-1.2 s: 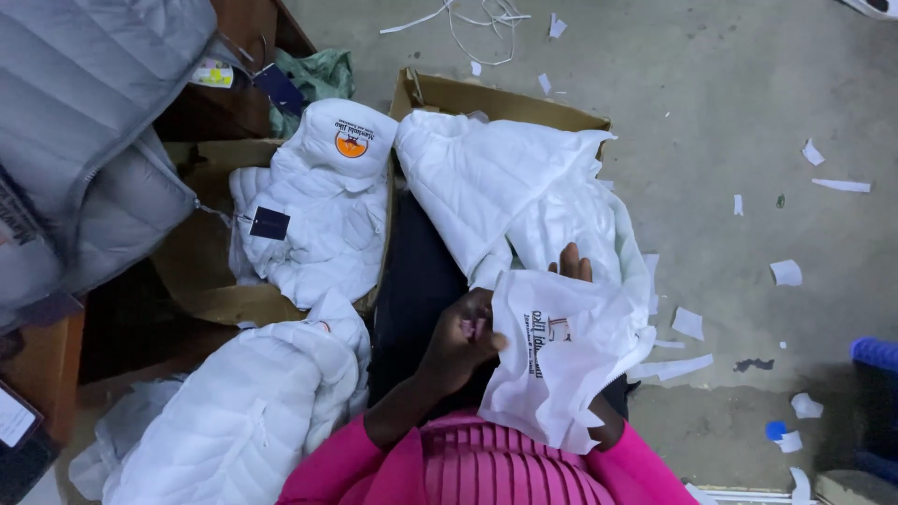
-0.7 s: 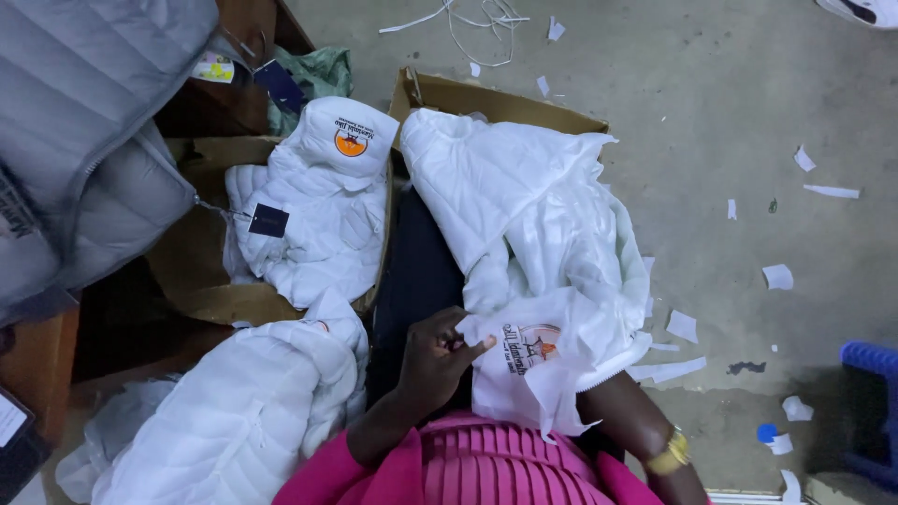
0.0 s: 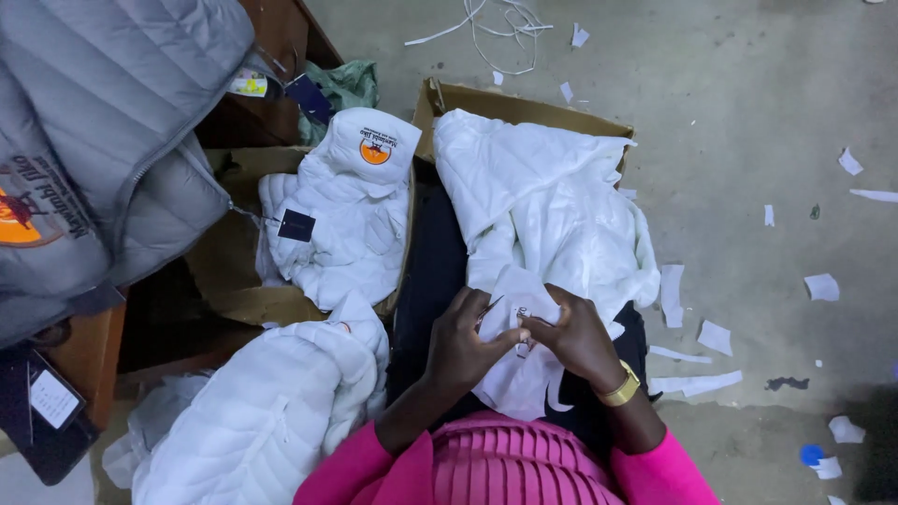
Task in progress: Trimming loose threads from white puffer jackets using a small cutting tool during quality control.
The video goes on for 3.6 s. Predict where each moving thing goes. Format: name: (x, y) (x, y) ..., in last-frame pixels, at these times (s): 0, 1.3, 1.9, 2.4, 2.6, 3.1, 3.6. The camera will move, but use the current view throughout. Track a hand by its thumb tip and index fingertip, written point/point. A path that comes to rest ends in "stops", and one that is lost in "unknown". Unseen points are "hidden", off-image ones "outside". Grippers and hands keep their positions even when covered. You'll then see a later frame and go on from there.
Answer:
white puffer jacket with embroidered logo: (540, 227) (540, 222) (544, 228) (542, 225) (543, 212) (545, 208) (545, 203)
small metal thread snips: hidden (501, 321) (399, 296) (520, 288) (527, 286) (551, 262) (575, 238)
white strip of embroidery backing: hidden hidden (439, 337) (507, 356) (511, 336) (512, 291) hidden
left hand: (522, 328)/(495, 311) (504, 327)/(494, 332) (448, 329)/(450, 328) (540, 311)/(540, 307) (546, 298)/(547, 285) (530, 288)/(524, 274) (591, 277)/(577, 248)
right hand: (510, 321)/(529, 298) (509, 315)/(532, 294) (519, 325)/(540, 282) (572, 336)/(606, 291) (550, 324)/(573, 310) (597, 293)/(590, 313) (604, 294)/(602, 293)

